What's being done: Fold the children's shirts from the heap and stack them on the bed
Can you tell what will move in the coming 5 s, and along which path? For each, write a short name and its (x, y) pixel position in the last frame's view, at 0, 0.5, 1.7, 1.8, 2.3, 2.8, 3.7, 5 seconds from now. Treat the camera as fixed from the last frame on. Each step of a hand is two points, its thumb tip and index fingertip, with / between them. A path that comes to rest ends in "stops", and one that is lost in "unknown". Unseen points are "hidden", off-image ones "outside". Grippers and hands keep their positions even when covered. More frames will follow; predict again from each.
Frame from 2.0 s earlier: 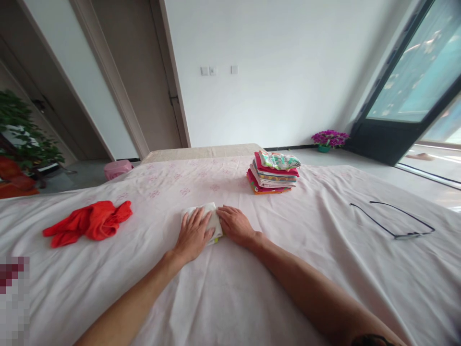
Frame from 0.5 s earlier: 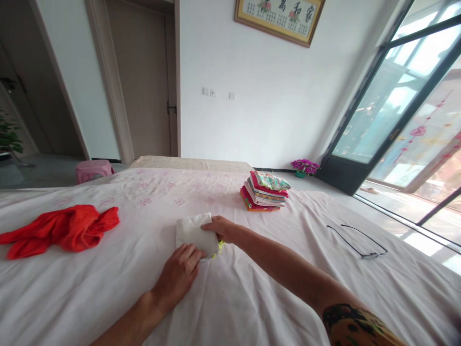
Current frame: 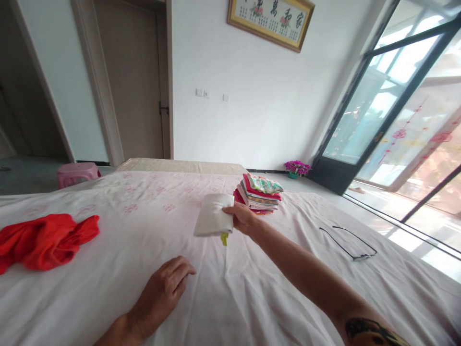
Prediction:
folded white shirt with yellow-green trim: (214, 215) (264, 183) (264, 188) stops
left hand: (182, 274)/(194, 277) (188, 276)/(196, 280) (186, 275)/(197, 279) (187, 275)/(197, 279) (187, 275)/(196, 276) (184, 276)/(195, 278) (190, 273)/(197, 278) (101, 241)/(100, 229)
right hand: (223, 210)/(223, 202) (269, 176)/(271, 174) (252, 177)/(251, 174) (251, 181)/(249, 178) (246, 179)/(247, 181) (249, 180)/(247, 178) (251, 179)/(249, 181) (211, 235)/(206, 227)

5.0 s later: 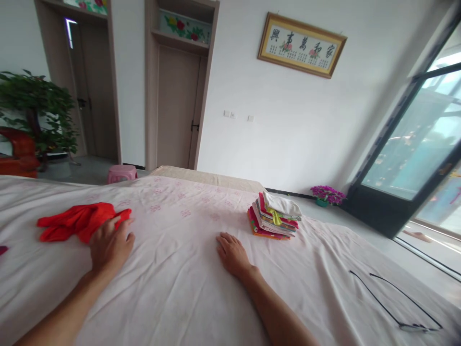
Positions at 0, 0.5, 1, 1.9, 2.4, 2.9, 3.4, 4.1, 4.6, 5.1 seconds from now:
red children's T-shirt: (85, 220) (89, 217) (172, 235) (175, 240) (184, 240) (181, 245) (187, 225) (182, 235) (186, 208) (190, 221)
left hand: (130, 230)/(132, 220) (111, 227)/(111, 224) (171, 237)/(177, 226) (177, 263)/(179, 269) (177, 244)/(185, 236) (197, 218)/(193, 221) (189, 192)/(185, 194) (164, 210)/(167, 211) (122, 167)/(130, 165) unknown
right hand: (220, 248)/(216, 238) (220, 246)/(217, 237) (220, 246)/(217, 238) (228, 237)/(225, 236) (225, 233)/(226, 232) (220, 233)/(219, 230) (203, 228)/(201, 227) (212, 235)/(211, 237) (241, 199)/(238, 197) (236, 193)/(235, 187)

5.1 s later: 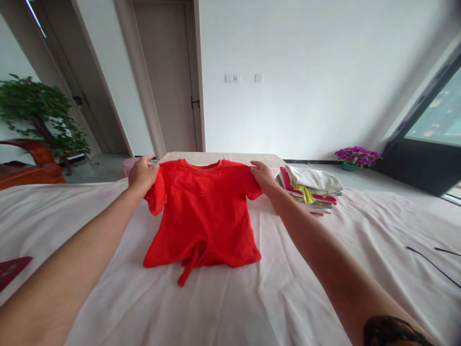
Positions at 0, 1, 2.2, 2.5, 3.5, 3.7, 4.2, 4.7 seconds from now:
red children's T-shirt: (204, 211) (204, 229) (204, 235) (205, 235) (205, 237) (205, 237) (208, 235) (203, 238)
right hand: (252, 173)/(249, 166) (251, 255)/(245, 245) (251, 204)/(249, 189) (259, 207)/(256, 188) (226, 216)/(221, 208) (223, 221)/(218, 212) (224, 219)/(218, 211) (226, 215)/(229, 203)

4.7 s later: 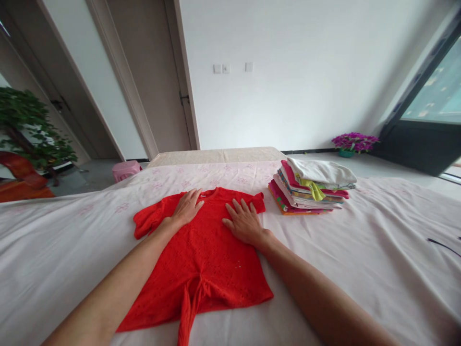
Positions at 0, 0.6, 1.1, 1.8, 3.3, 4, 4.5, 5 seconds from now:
red children's T-shirt: (200, 248) (197, 244) (197, 244) (196, 246) (196, 246) (189, 255) (190, 252) (190, 250)
left hand: (201, 201)/(201, 189) (144, 213)/(135, 214) (139, 207)/(132, 203) (181, 206)/(176, 198) (151, 260)/(149, 239) (164, 326)/(188, 309) (175, 276)/(171, 289) (177, 284)/(176, 260)
right hand: (224, 219)/(227, 204) (229, 214)/(234, 201) (229, 214)/(233, 201) (231, 213)/(235, 201) (233, 241)/(236, 222) (220, 279)/(208, 278) (202, 274)/(203, 287) (198, 298)/(193, 296)

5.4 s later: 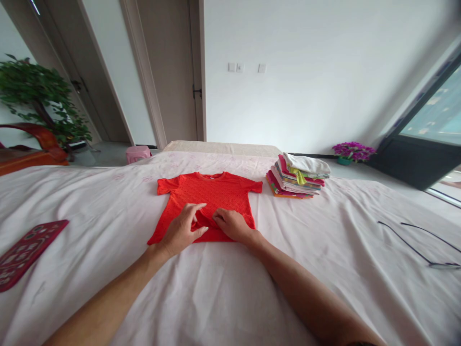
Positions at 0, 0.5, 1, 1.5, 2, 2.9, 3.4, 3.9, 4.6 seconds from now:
left hand: (202, 225)/(205, 206) (194, 220)/(198, 210) (205, 222)/(209, 212) (190, 232)/(196, 232) (183, 229)/(186, 222) (192, 224)/(193, 215) (196, 229)/(198, 215) (201, 232)/(204, 221) (188, 240)/(200, 240)
right hand: (215, 218)/(214, 221) (217, 216)/(213, 218) (213, 222)/(212, 226) (219, 238)/(205, 239) (211, 241)/(202, 240) (211, 239)/(208, 241) (212, 229)/(210, 213) (212, 229)/(214, 204) (231, 232)/(217, 235)

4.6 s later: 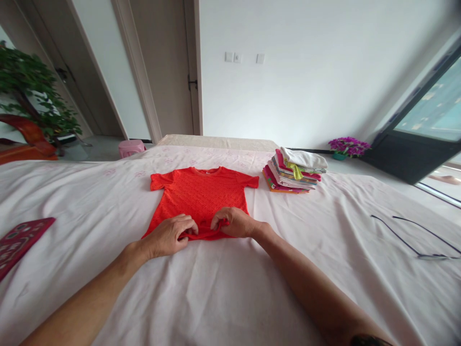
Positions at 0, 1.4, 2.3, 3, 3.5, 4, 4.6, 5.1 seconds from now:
left hand: (182, 237)/(195, 237) (175, 211)/(173, 215) (209, 214)/(210, 206) (222, 230)/(225, 213) stops
right hand: (226, 228)/(212, 230) (218, 232)/(216, 233) (222, 211)/(224, 214) unknown

